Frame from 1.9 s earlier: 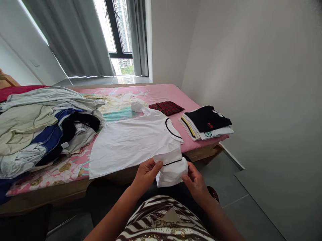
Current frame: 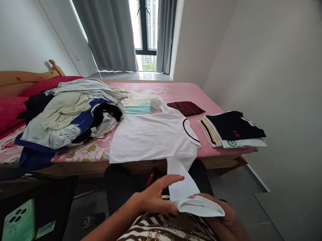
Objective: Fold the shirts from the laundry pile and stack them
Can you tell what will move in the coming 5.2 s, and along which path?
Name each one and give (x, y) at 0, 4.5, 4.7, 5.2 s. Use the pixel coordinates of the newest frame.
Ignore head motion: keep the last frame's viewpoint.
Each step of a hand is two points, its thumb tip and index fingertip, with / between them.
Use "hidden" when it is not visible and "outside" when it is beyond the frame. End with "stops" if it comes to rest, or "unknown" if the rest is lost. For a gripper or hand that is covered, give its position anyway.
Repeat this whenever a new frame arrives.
white long-sleeved shirt with black trim: (153, 138) (152, 129) stops
left hand: (178, 214)/(183, 179) (118, 140)/(115, 142) (117, 140)/(113, 141) (124, 147)/(120, 141)
right hand: (204, 213)/(194, 196) (194, 141)/(195, 146) (201, 142)/(201, 146) (182, 150)/(185, 143)

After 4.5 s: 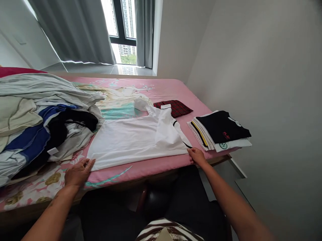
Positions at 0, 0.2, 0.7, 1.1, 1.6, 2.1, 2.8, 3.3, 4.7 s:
left hand: (95, 161)/(92, 162) (93, 160)/(88, 161) (104, 168)/(98, 160) (115, 167)/(116, 159) (136, 164)/(133, 152) (102, 162)/(100, 155) unknown
right hand: (188, 149)/(190, 153) (195, 148)/(195, 153) (176, 161)/(178, 151) (176, 160)/(175, 153) (171, 162)/(169, 153) (190, 151)/(188, 150) (187, 150)/(190, 153) (184, 150)/(189, 153) (179, 160)/(184, 151)

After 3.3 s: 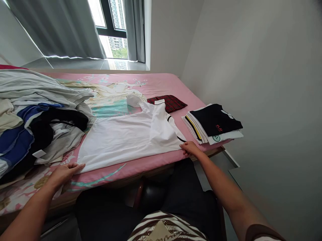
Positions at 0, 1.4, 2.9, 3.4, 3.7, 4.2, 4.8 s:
white long-sleeved shirt with black trim: (132, 139) (133, 137) (133, 137) (133, 137) (133, 137) (133, 137) (131, 132)
left hand: (86, 162)/(78, 169) (101, 169)/(88, 162) (159, 166)/(161, 154) (117, 167)/(110, 156) (100, 165)/(93, 157) (126, 152)/(126, 146) (155, 107)/(155, 108)
right hand: (179, 145)/(183, 148) (173, 155)/(178, 146) (161, 159)/(158, 150) (167, 159)/(169, 148) (166, 159)/(164, 149) (151, 161)/(146, 149) (151, 160)/(146, 147)

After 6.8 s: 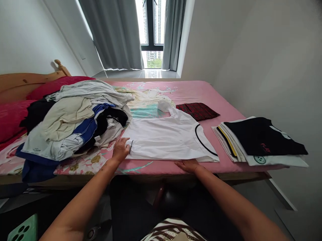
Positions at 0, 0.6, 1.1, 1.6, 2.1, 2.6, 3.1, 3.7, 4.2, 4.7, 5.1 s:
left hand: (130, 146)/(132, 139) (168, 140)/(170, 136) (174, 133)/(175, 132) (179, 146)/(181, 140) (178, 151)/(176, 140) (176, 151)/(179, 144) (153, 151)/(154, 144) (149, 150)/(151, 143) (150, 151)/(146, 141) (161, 149)/(161, 141) (161, 149)/(161, 139)
right hand: (176, 163)/(177, 150) (176, 162)/(176, 149) (177, 160)/(177, 148) (177, 159)/(178, 146) (185, 159)/(187, 149) (189, 163)/(191, 154) (194, 157)/(191, 152) (177, 152)/(178, 142) (174, 151)/(174, 142) (173, 150)/(173, 141) (158, 135)/(158, 130)

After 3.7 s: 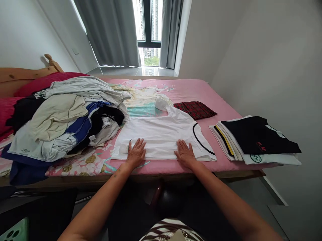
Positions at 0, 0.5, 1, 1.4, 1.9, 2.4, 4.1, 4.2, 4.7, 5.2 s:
left hand: (146, 150)/(148, 142) (147, 151)/(143, 141) (158, 149)/(158, 140) (158, 149)/(158, 139) (157, 148)/(158, 138) (157, 148)/(158, 139) (128, 119)/(128, 118) (127, 121)/(128, 121) (126, 131)/(128, 130) (128, 130)/(130, 131)
right hand: (174, 151)/(175, 141) (171, 150)/(171, 141) (170, 149)/(171, 140) (155, 134)/(154, 129) (180, 118)/(179, 116) (193, 122)/(192, 122) stops

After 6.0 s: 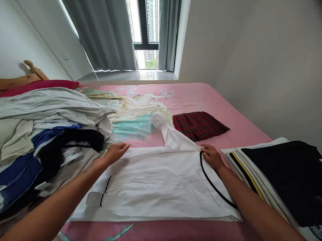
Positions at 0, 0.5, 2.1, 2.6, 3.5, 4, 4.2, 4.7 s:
left hand: (130, 145)/(128, 151) (171, 126)/(167, 123) (113, 150)/(109, 154) (188, 214)/(197, 198) (186, 187)/(188, 177) (186, 196)/(195, 187) stops
right hand: (204, 153)/(199, 149) (205, 151)/(199, 147) (206, 151)/(204, 143) (207, 151)/(204, 147) (221, 176)/(221, 180) (212, 167)/(204, 160) (192, 158)/(191, 150) (199, 149)/(197, 144)

